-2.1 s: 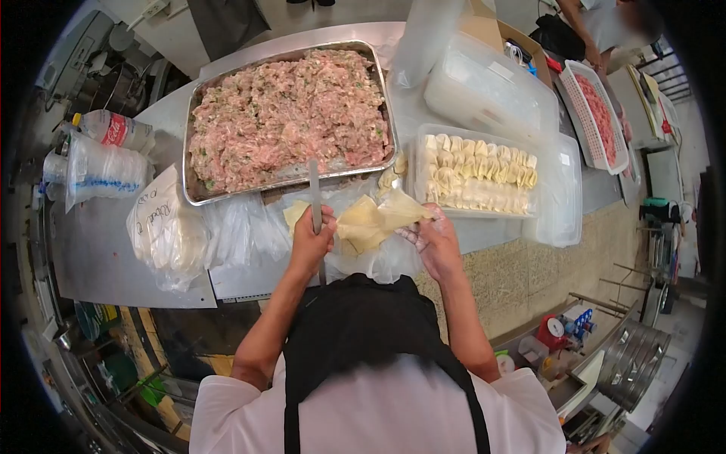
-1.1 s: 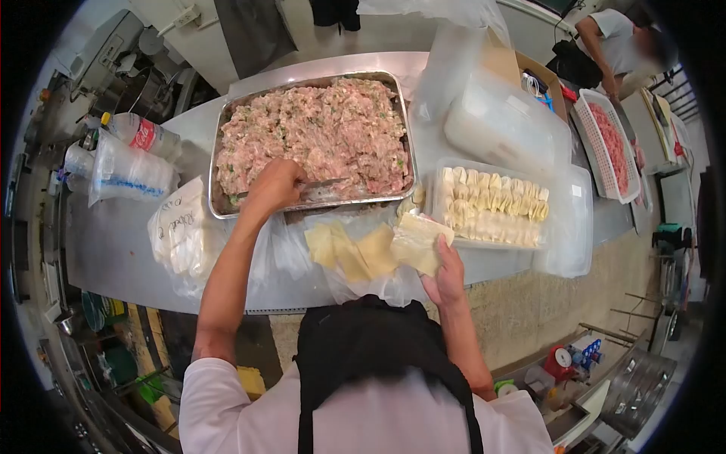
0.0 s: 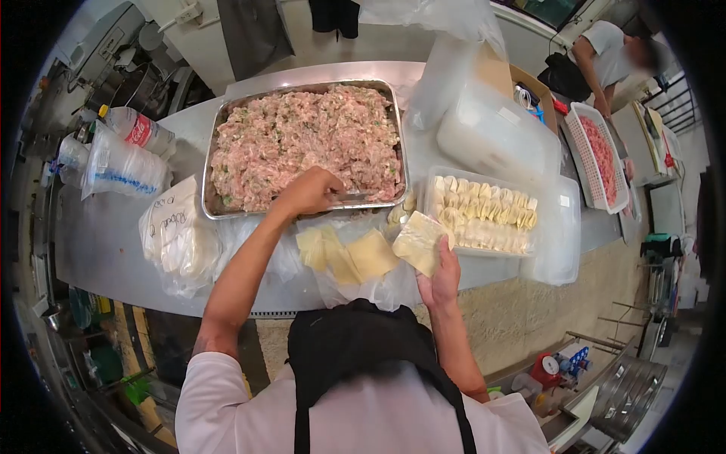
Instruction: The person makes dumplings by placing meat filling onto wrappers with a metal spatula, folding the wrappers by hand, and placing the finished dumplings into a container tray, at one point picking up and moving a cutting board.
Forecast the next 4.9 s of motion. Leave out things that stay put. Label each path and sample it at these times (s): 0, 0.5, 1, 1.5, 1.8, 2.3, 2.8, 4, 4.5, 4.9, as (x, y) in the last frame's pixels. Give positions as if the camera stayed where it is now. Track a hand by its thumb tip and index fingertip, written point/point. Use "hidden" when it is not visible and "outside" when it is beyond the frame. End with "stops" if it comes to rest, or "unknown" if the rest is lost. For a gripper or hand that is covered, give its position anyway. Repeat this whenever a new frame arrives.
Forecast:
metal spatula: (344, 195) (364, 216) (350, 202) (344, 199) (370, 219) (357, 229) (353, 201) (375, 245) (312, 203) (314, 208)
yellow dumpling wrapper: (422, 243) (397, 215) (445, 226) (427, 234) (405, 218) (421, 218) (439, 226) (404, 235) (494, 227) (451, 228)
left hand: (332, 197)/(342, 191) (340, 234)/(349, 224) (333, 203)/(344, 197) (332, 203)/(341, 198) (347, 232)/(358, 219) (325, 251)/(341, 235) (336, 201)/(347, 196) (346, 262)/(361, 249) (287, 236)/(291, 214) (287, 243)/(294, 222)
right hand: (446, 234)/(429, 219) (423, 203)/(401, 190) (472, 216)/(454, 198) (450, 225)/(433, 207) (430, 206)/(406, 190) (443, 206)/(424, 190) (466, 215)/(450, 196) (393, 235)/(402, 211) (490, 221)/(490, 226) (450, 235)/(460, 220)

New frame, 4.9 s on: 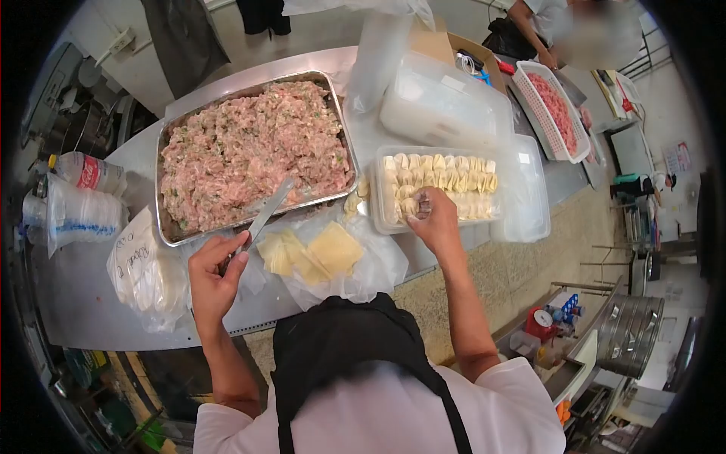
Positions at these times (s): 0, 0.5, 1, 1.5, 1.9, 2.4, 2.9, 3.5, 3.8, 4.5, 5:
metal spatula: (263, 215) (252, 228) (268, 239) (247, 219) (275, 203) (291, 196) (300, 215) (286, 204) (311, 203) (320, 213) (270, 205)
yellow dumpling wrapper: (335, 249) (335, 249) (327, 247) (351, 228) (378, 233) (379, 220) (360, 192) (374, 195) (362, 196) (350, 183) (433, 209)
left hand: (245, 256)/(246, 233) (246, 259)/(240, 237) (265, 266)/(260, 246) (240, 234)/(243, 217) (264, 208)/(271, 201) (278, 201)/(285, 191) (282, 237)/(291, 223) (261, 209)/(270, 205) (288, 222)/(299, 208) (300, 242)/(306, 226) (246, 247)/(249, 226)
right hand: (410, 214)/(417, 197) (371, 241)/(371, 232) (340, 267)/(338, 258) (366, 219)/(357, 219) (400, 221)/(377, 210) (404, 210)/(380, 201) (377, 177)/(355, 167) (397, 183)/(377, 171) (390, 186)/(369, 173) (362, 207)/(360, 174) (425, 187)/(411, 201)

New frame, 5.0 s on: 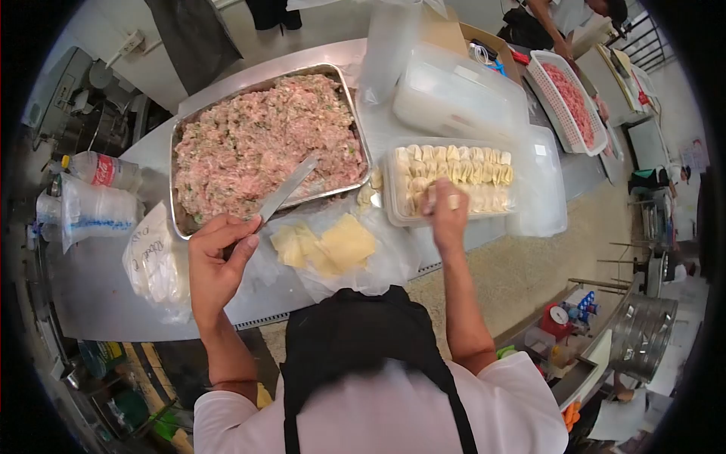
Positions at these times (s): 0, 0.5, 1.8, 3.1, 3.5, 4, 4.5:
metal spatula: (278, 197) (285, 206) (283, 248) (325, 221) (331, 222) (322, 238) (335, 182)
yellow dumpling wrapper: (445, 201) (443, 184) (417, 184) (417, 184) (417, 184) (417, 184) hidden
yellow dumpling wrapper: (348, 242) (348, 242) (343, 234) (344, 238) (347, 236) (404, 231) (426, 225)
stack of yellow wrappers: (324, 249) (324, 249) (324, 249) (338, 251) (341, 250) (343, 247) (328, 250)
left hand: (255, 239)/(257, 218) (266, 245)/(268, 225) (297, 255)/(291, 245) (340, 250)/(332, 244) (345, 250)/(337, 243) (317, 262)/(316, 250) (318, 192)/(324, 185)
right hand: (436, 178)/(422, 192) (438, 190)/(446, 177) (350, 242)/(350, 242) (358, 240)/(358, 242) (358, 245)/(358, 245) (438, 226)/(421, 216) (458, 226)/(437, 201)

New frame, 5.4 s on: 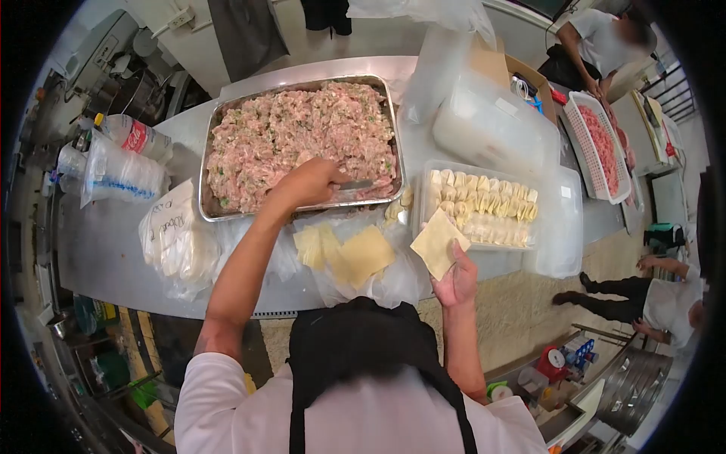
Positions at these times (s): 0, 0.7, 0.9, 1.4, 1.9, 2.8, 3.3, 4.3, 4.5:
metal spatula: (346, 186) (363, 213) (350, 215) (340, 197) (351, 193) (384, 224) (348, 219) (330, 224) (313, 223)
yellow dumpling wrapper: (440, 243) (391, 205) (399, 210) (435, 202) (440, 210) (425, 207) (448, 242) (462, 224) (445, 222)
left hand: (333, 192)/(355, 183) (336, 232)/(354, 217) (329, 242)/(345, 218) (314, 200)/(322, 197) (335, 197)/(341, 194) (357, 242)/(373, 230) (313, 251)/(329, 230) (305, 254)/(314, 233) (298, 254)/(301, 228)
right hand: (463, 237)/(442, 218) (419, 199)/(393, 185) (419, 193)/(399, 181) (460, 192)/(439, 175) (469, 202)/(448, 183) (451, 207)/(431, 184) (434, 232)/(429, 226) (461, 230)/(475, 210) (422, 258)/(426, 242)

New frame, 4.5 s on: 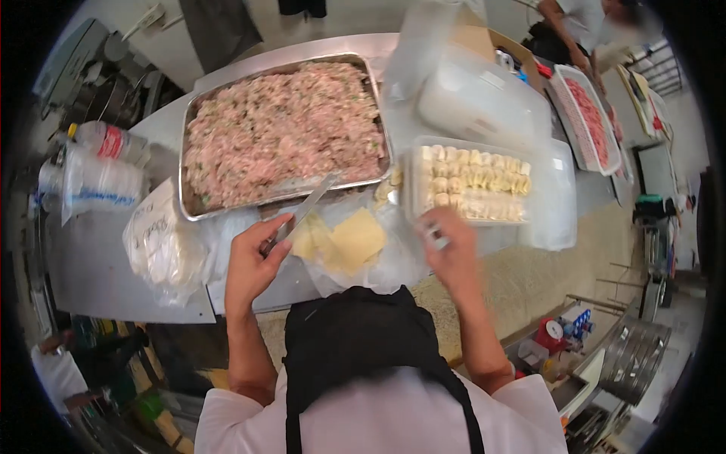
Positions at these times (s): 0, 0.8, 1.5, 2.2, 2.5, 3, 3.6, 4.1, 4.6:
metal spatula: (301, 212) (319, 193) (334, 177) (353, 214) (323, 180) (345, 192) (371, 220) (382, 213) (327, 188)
yellow dumpling wrapper: (357, 236) (401, 228) (400, 227) (403, 195) (428, 200) (423, 200) (425, 199) (413, 187) (518, 213)
left hand: (288, 246)/(289, 218) (318, 179)/(328, 170) (317, 183)/(334, 176) (323, 231)/(342, 216) (300, 182)/(316, 173) (315, 208)/(334, 192) (345, 242)/(362, 227) (350, 241)/(366, 221) (292, 229)/(303, 202)
right hand: (419, 240)/(423, 223) (427, 209)/(391, 209) (414, 218)/(397, 199) (425, 180)/(399, 167) (456, 186)/(435, 168) (450, 191)/(432, 172) (449, 185)/(429, 167) (406, 221)/(418, 181) (508, 192)/(495, 198)

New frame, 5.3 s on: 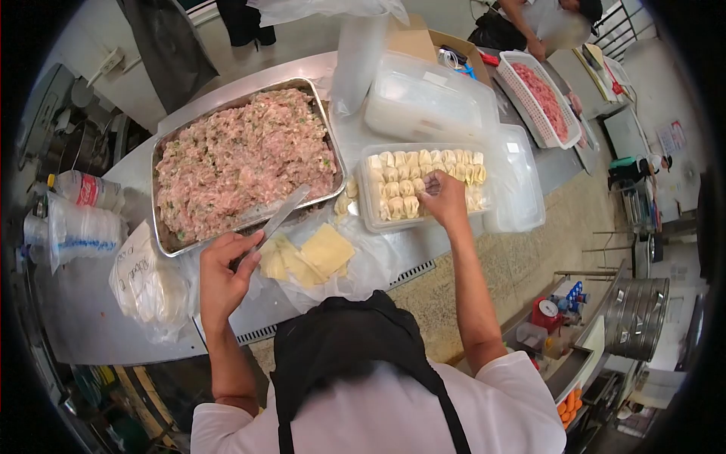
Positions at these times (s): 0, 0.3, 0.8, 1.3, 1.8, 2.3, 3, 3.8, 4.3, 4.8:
metal spatula: (276, 220) (268, 228) (263, 239) (286, 233) (306, 224) (289, 235) (297, 197) (299, 209) (276, 224) (278, 205)
yellow dumpling wrapper: (327, 250) (327, 250) (317, 248) (318, 247) (322, 241) (389, 224) (386, 225) (346, 204) (370, 198) (385, 202)
left hand: (257, 257)/(259, 233) (257, 260)/(257, 237) (255, 269)/(253, 248) (283, 252)/(284, 248) (323, 252)/(314, 246) (281, 257)/(278, 241) (279, 205)/(290, 200) (282, 226)/(294, 206) (268, 245)/(287, 225) (263, 210)/(275, 200)
right hand: (421, 192)/(427, 182) (398, 209)/(401, 198) (330, 259)/(329, 256) (330, 261)/(330, 255) (331, 247)/(330, 246) (421, 210)/(392, 202) (409, 221)/(388, 207) (374, 190)/(349, 179) (396, 184)/(372, 172) (407, 188)/(386, 174)

